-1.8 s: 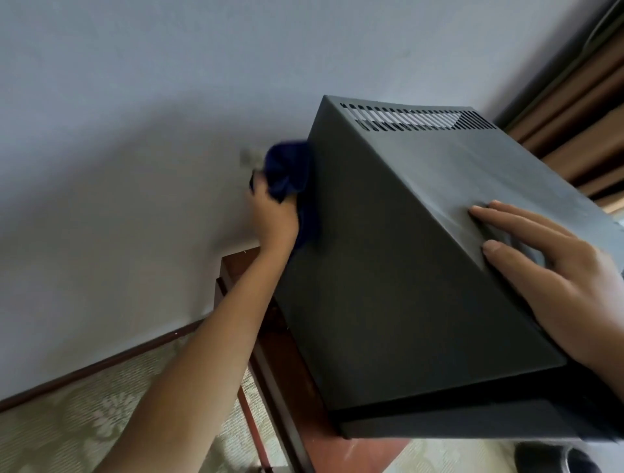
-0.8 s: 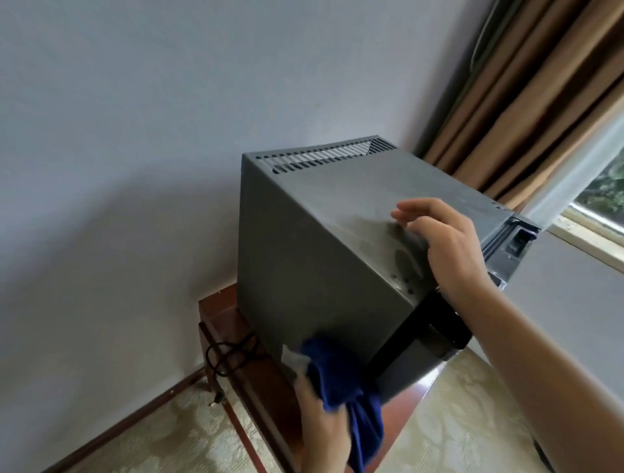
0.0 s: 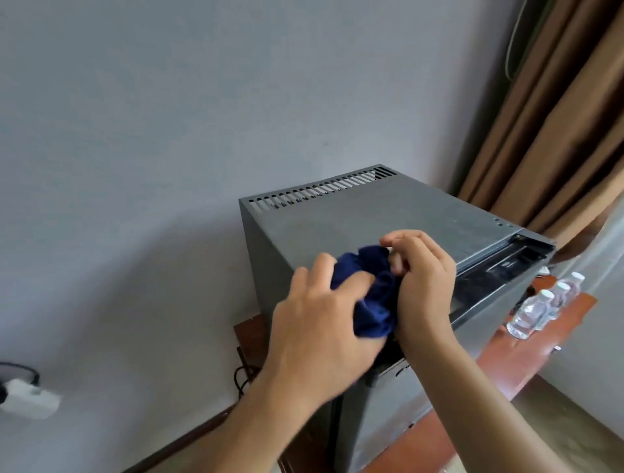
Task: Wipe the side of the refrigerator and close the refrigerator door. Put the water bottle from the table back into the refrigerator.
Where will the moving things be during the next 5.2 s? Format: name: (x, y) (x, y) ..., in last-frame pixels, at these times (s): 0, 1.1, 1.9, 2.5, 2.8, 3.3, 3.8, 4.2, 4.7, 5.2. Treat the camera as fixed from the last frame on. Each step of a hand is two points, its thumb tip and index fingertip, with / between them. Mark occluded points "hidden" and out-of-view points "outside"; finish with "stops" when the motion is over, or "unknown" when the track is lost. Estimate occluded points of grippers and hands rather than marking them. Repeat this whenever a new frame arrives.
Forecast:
blue cloth: (371, 291) outside (483, 366) (469, 358) (476, 328) stops
mini fridge door: (444, 356) (444, 356) (444, 356) (444, 356) (444, 356) (444, 356) (434, 359) (499, 440) outside outside
left hand: (388, 316)/(374, 280) outside (568, 388)/(540, 359) (545, 346)/(505, 322) (562, 377)/(514, 350) (465, 416)/(432, 336) (394, 411)/(391, 315) outside/(528, 393) outside outside
right hand: (391, 248)/(383, 248) outside (576, 375)/(542, 344) (529, 329)/(502, 314) (562, 345)/(542, 332) (499, 361)/(475, 340) (412, 377)/(395, 333) outside outside outside

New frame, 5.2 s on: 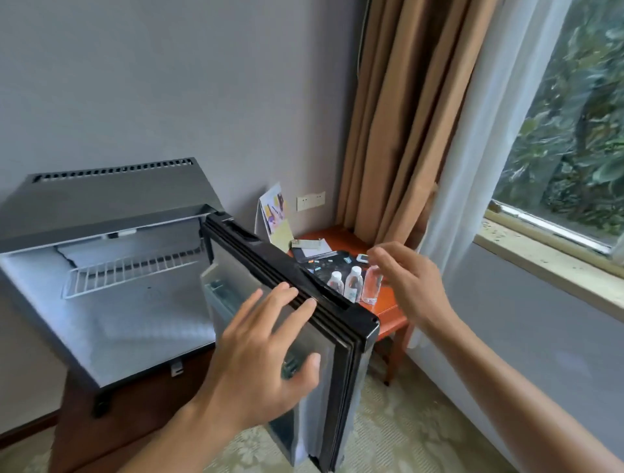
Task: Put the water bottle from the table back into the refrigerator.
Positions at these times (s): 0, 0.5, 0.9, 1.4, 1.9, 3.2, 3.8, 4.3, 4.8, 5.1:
mini fridge door: (283, 336) (301, 312) (303, 317) (316, 311) (306, 306) stops
clear water bottle: (335, 285) (336, 296) (342, 308) (408, 443) (173, 401) (117, 310) stops
left hand: (310, 351)/(310, 302) (344, 319)/(336, 285) (347, 323)/(335, 286) (342, 325)/(332, 276) (181, 417)/(172, 388) (138, 379)/(124, 347) outside/(379, 404) (477, 346)/(441, 311) (382, 286)/(362, 263) (361, 277)/(360, 274)
right hand: (373, 249)/(364, 255) (340, 291)/(329, 276) (347, 300)/(348, 293) (406, 443)/(405, 423) (141, 408)/(150, 368) (133, 349)/(140, 326) (388, 447)/(383, 408) (469, 317)/(459, 297) (377, 267)/(368, 250) (372, 277)/(369, 272)

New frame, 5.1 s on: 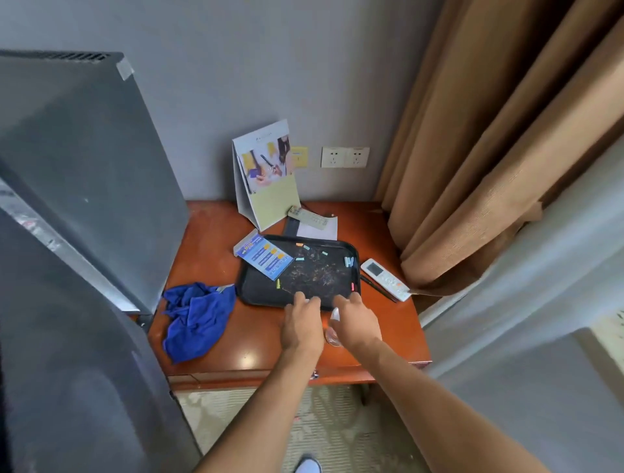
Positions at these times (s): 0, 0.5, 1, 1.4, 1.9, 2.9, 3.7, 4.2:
mini fridge door: (73, 361) (73, 361) (73, 361) (73, 361) (73, 361) (73, 361) (78, 405) outside
clear water bottle: (302, 327) (300, 434) outside outside outside (42, 232) outside outside
clear water bottle: (335, 329) (344, 462) outside outside outside (79, 234) outside outside
left hand: (309, 317)/(315, 308) (307, 440)/(317, 434) outside outside outside (34, 226)/(49, 222) outside unknown
right hand: (336, 320)/(338, 308) (341, 437)/(340, 416) outside outside outside (67, 228)/(82, 225) outside outside

